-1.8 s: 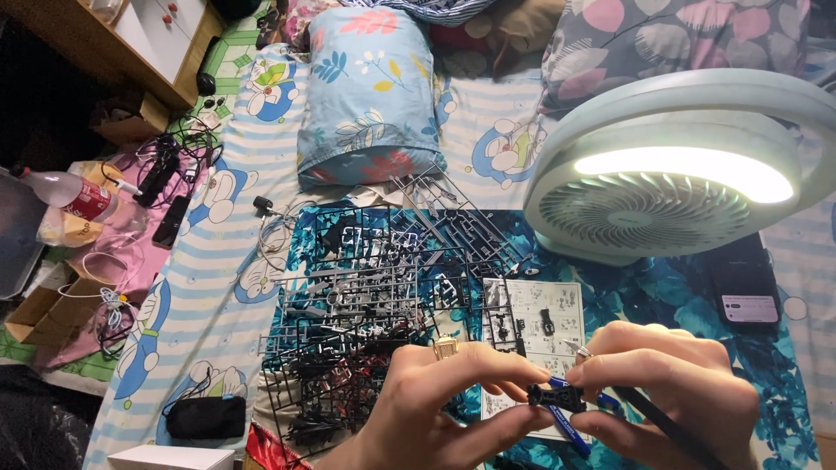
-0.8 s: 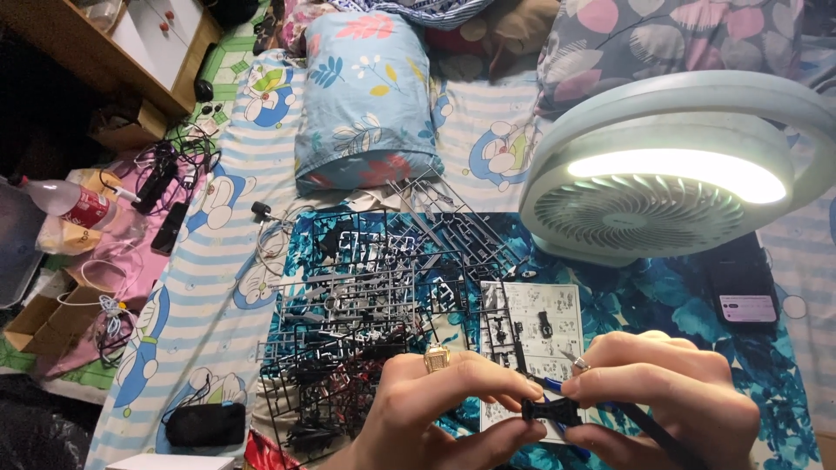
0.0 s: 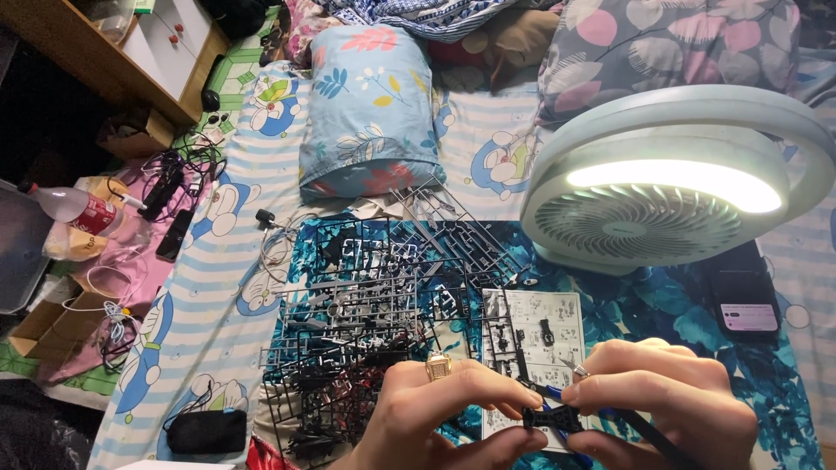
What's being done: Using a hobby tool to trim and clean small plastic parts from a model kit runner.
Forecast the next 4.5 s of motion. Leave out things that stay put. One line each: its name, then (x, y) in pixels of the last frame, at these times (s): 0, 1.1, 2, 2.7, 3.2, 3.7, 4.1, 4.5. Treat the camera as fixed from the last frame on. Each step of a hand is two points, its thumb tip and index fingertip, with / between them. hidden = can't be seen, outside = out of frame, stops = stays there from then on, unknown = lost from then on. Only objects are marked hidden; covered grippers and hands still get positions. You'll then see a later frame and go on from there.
small black plastic model part: (551, 419) (551, 418) (557, 436) (546, 412) (548, 417) (556, 421) stops
hobby knife with dark handle: (640, 423) (636, 422) (643, 438) (625, 430) (633, 440) (636, 429) (650, 431) (655, 430)
right hand: (562, 440)/(567, 400) (562, 437)/(567, 398) (607, 452)/(602, 413) (551, 432)/(559, 399) (556, 434)/(560, 412) (593, 439)/(566, 403) (569, 448)/(582, 401) (576, 444)/(585, 397)

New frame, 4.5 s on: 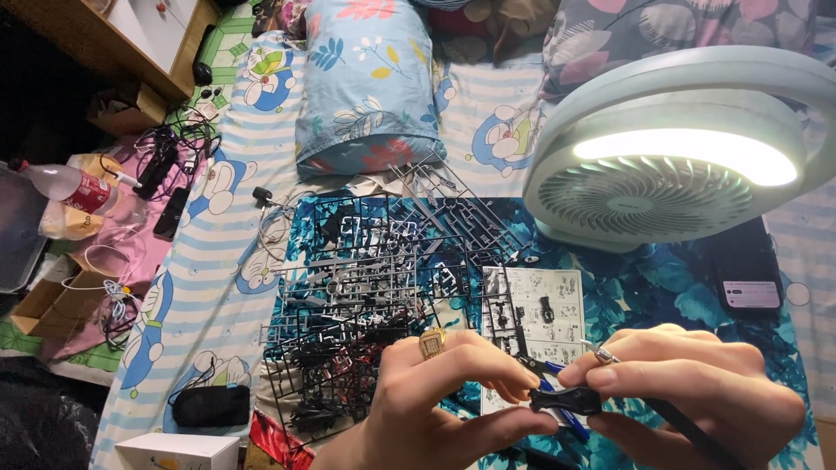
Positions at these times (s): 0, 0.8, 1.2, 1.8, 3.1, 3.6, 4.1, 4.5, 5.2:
small black plastic model part: (566, 401) (563, 404) (554, 400) (556, 412) (560, 422) (560, 419) (564, 422) (564, 424) (566, 436)
hobby knife with dark handle: (664, 410) (658, 416) (651, 420) (712, 444) (692, 462) (688, 466) (690, 467) (690, 467) (702, 469)
left hand: (553, 427)/(526, 387) (551, 428)/(532, 394) (547, 423)/(543, 384) (555, 433)/(546, 399) (562, 440)/(544, 408) (562, 438)/(546, 407) (563, 439)/(547, 409) (564, 441)/(547, 410) (568, 450)/(556, 422)
right hand: (580, 424)/(592, 377) (574, 417)/(591, 384) (571, 422)/(580, 382) (618, 436)/(618, 407) outside/(610, 426) (626, 469)/(603, 429) (615, 466)/(598, 430) (613, 468)/(595, 436) (622, 469)/(599, 449)

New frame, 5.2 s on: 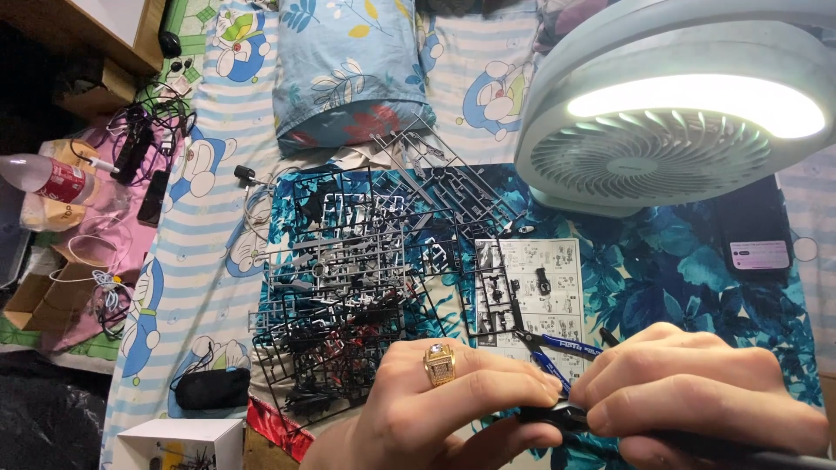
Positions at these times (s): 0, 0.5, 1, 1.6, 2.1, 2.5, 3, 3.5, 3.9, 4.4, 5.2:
small black plastic model part: (554, 418) (552, 420) (551, 421) (551, 424) (554, 430) (556, 436) (555, 437) (553, 438) (551, 437) stops
hobby knife with dark handle: (705, 445) (707, 447) (706, 444) (706, 440) (713, 429) (711, 430) (710, 434) (710, 442) (710, 449) (705, 443) (706, 441)
left hand: (557, 433)/(543, 403) (553, 435)/(541, 400) (555, 438)/(546, 407) (553, 441)/(550, 410) (552, 445)/(551, 417) (547, 448)/(551, 422) (545, 449)/(549, 422) (543, 446)/(544, 423) (542, 448)/(546, 422) (537, 440)/(543, 416) (538, 438)/(543, 413)
right hand: (617, 448)/(592, 426) (626, 455)/(606, 429) (623, 453)/(598, 428) (613, 444)/(599, 430) (608, 448)/(602, 442) (612, 452)/(608, 451) (605, 455)/(602, 455) (603, 459)/(604, 455) (600, 463)/(603, 460) (596, 459)/(591, 454) (596, 461)/(597, 453)

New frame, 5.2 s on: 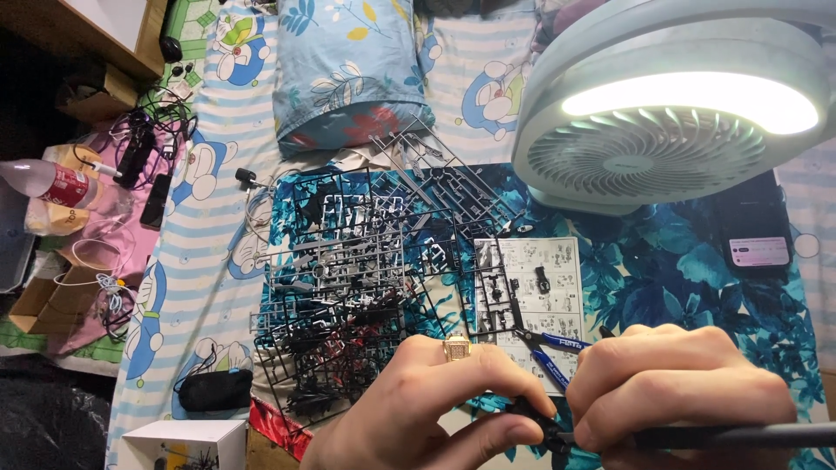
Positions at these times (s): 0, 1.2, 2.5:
right hand: (592, 458)/(593, 450) (573, 444)/(586, 434) (573, 441)/(583, 408)

